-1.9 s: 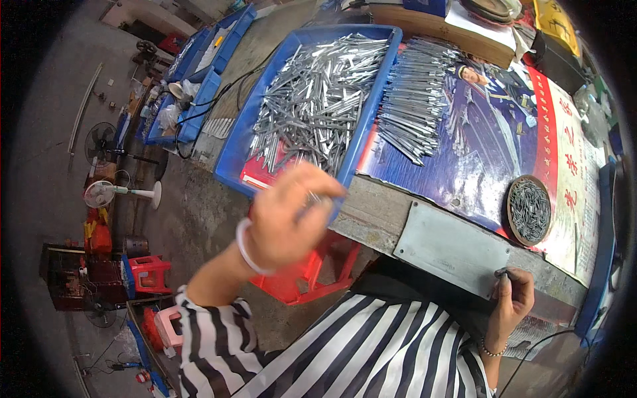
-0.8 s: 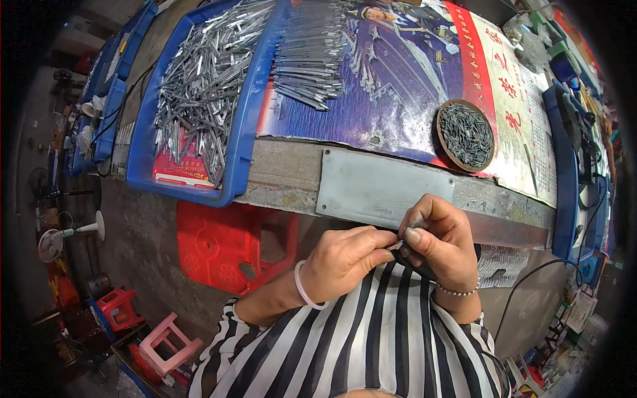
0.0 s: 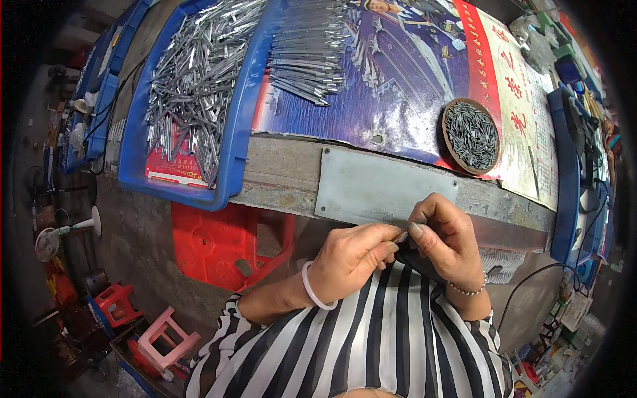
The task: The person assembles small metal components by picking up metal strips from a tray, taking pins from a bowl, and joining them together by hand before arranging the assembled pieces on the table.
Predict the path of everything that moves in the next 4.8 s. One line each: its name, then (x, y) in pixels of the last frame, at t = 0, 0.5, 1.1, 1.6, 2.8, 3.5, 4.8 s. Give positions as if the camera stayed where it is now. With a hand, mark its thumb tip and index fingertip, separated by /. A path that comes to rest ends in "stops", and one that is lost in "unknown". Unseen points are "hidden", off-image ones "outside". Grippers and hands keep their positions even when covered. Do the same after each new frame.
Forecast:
silver metal strip: (400, 238) (400, 224) hidden hidden hidden hidden hidden
silver metal strip: hidden hidden hidden hidden (185, 176) (368, 239) (411, 241)
left hand: (393, 247)/(400, 233) (390, 230)/(400, 222) (311, 32)/(316, 26) (224, 56)/(227, 45) (194, 177)/(193, 175) (374, 252)/(384, 236) (402, 250)/(406, 234)
right hand: (413, 225)/(417, 228) (442, 204)/(439, 208) (432, 215)/(437, 214) (438, 213)/(441, 213) (458, 192)/(461, 189) (481, 133)/(485, 126) (434, 238)/(436, 227)

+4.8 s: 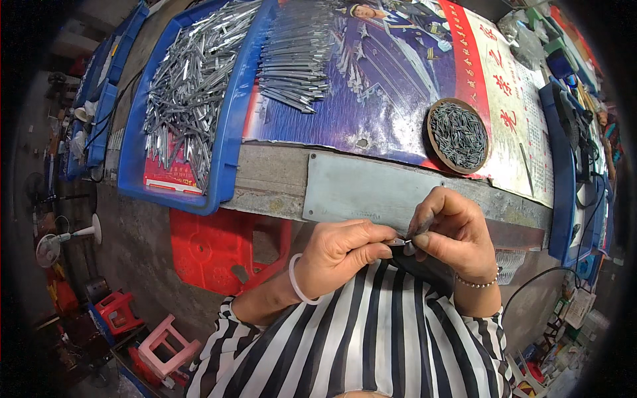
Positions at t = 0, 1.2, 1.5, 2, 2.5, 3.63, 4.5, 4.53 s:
silver metal strip: (396, 242) (391, 256) (394, 252) hidden hidden hidden hidden hidden
silver metal strip: hidden hidden hidden hidden hidden hidden (363, 117) (377, 115)
left hand: (388, 251)/(393, 236) (386, 265)/(389, 251) (388, 260)/(390, 246) (297, 80)/(304, 68) (248, 54)/(252, 41) (167, 162)/(167, 149) (320, 134)/(331, 118) (345, 133)/(356, 119)
right hand: (419, 238)/(421, 227) (402, 257)/(406, 242) (403, 247)/(411, 245) (418, 223)/(426, 223) (425, 227)/(430, 224) (424, 224)/(429, 223) (415, 234)/(420, 230) (412, 234)/(418, 231)

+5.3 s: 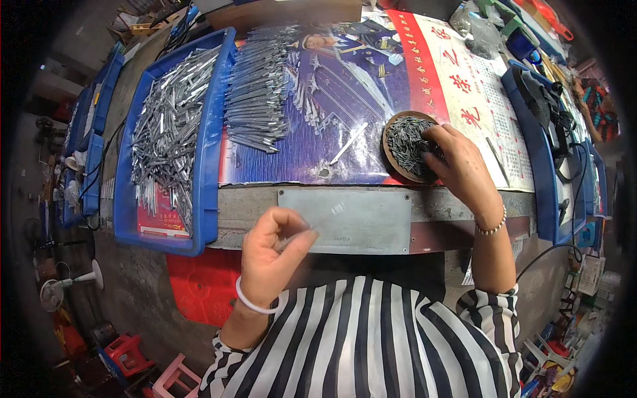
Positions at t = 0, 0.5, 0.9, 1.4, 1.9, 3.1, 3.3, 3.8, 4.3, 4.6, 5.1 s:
silver metal strip: (289, 240) (323, 251) (355, 244) (369, 245) (378, 251) (362, 242) (279, 173) hidden hidden hidden hidden
silver metal strip: (347, 145) (347, 145) (347, 145) (347, 145) (347, 145) (347, 145) (347, 145) (347, 145) (337, 170) (330, 186) (319, 212)
small metal pin: hidden hidden hidden (398, 220) (388, 247) hidden hidden hidden hidden hidden hidden
left hand: (310, 233)/(301, 225) (333, 260)/(341, 249) (356, 255)/(358, 239) (368, 254)/(370, 241) (369, 256)/(374, 246) (349, 248)/(355, 237) (270, 182)/(278, 168) (262, 94)/(262, 87) (353, 141)/(357, 131) (351, 136)/(355, 123) (318, 229)/(328, 218)
right hand: (432, 153)/(431, 134) (429, 142)/(434, 135) (433, 136)/(429, 129) (408, 221)/(407, 210) (400, 247)/(402, 232) (389, 236)/(395, 238) (401, 227)/(409, 230) (398, 233)/(406, 231) (397, 233)/(403, 231) (395, 233)/(403, 231) (428, 187)/(431, 173)

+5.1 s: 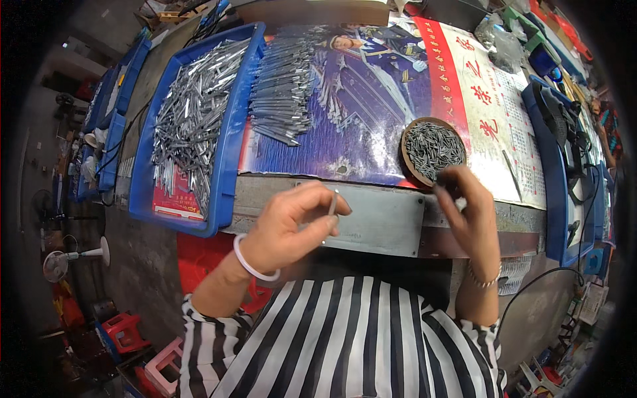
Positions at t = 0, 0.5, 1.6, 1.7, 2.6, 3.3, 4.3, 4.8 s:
silver metal strip: (332, 206) (348, 225) (378, 248) (381, 249) (383, 257) (389, 267) (388, 270) (384, 262)
small metal pin: hidden hidden (423, 210) (421, 212) (386, 249) hidden hidden hidden
left hand: (330, 221)/(341, 212) (338, 235)/(350, 217) (383, 261)/(394, 241) (384, 261)/(393, 245) (383, 269)/(377, 263) (384, 275)/(380, 269) (385, 280)/(381, 271) (377, 270)/(376, 268)
right hand: (439, 192)/(443, 178) (441, 147)/(442, 139) (427, 214)/(425, 212) (424, 217)/(421, 215) (390, 243)/(398, 243) (400, 246)/(401, 252) (395, 253)/(400, 255) (399, 239)/(397, 248)

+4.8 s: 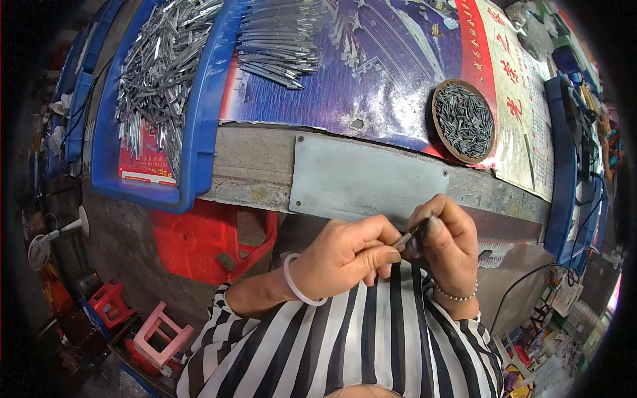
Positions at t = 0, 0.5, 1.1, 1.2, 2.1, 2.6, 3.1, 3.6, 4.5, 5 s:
silver metal strip: (401, 242) (402, 242) (399, 222) (392, 217) hidden hidden hidden hidden hidden hidden
left hand: (396, 254)/(393, 251) (396, 251)/(396, 249) (392, 234)/(396, 232) (386, 229)/(391, 225) (292, 5)/outside (176, 60)/(181, 45) (161, 159)/(164, 147) (166, 163)/(168, 153) (160, 167)/(159, 157) (138, 122)/(135, 108)
right hand: (427, 221)/(421, 229) (415, 225)/(417, 226) (460, 193)/(441, 205) (465, 191)/(448, 200) (440, 203)/(443, 208) (446, 201)/(447, 205) (449, 192)/(449, 200) (451, 194)/(450, 200) (447, 196)/(449, 203) (440, 197)/(444, 203)

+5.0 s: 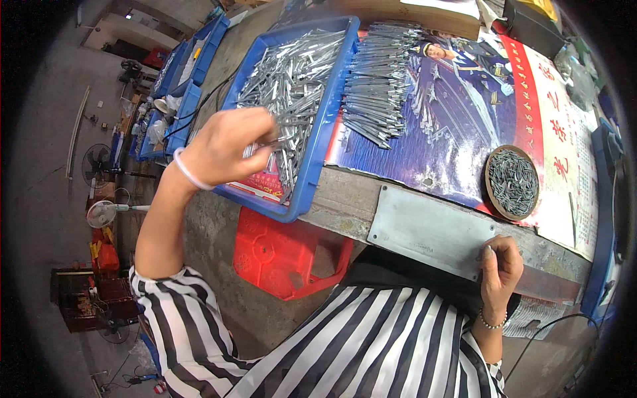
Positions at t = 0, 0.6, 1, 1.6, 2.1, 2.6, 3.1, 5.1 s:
silver metal strip: (261, 147) (461, 151) (436, 204) (424, 265) (437, 259) (461, 263) (453, 272) (454, 287)
silver metal strip: (261, 147) (455, 157) (446, 161) stops
left hand: (266, 146)/(267, 136) (444, 152)/(445, 144) (423, 216)/(433, 200) (418, 276)/(426, 268) (431, 267)/(442, 258) (455, 273)/(463, 267) (451, 282)/(450, 271) (444, 294)/(444, 284)
right hand: (487, 249)/(489, 255) (477, 251)/(482, 253) (476, 254)/(482, 256) (517, 186)/(523, 173) (519, 181)/(525, 174) (529, 168)/(532, 165) (491, 254)/(488, 244) (470, 282)/(473, 273)

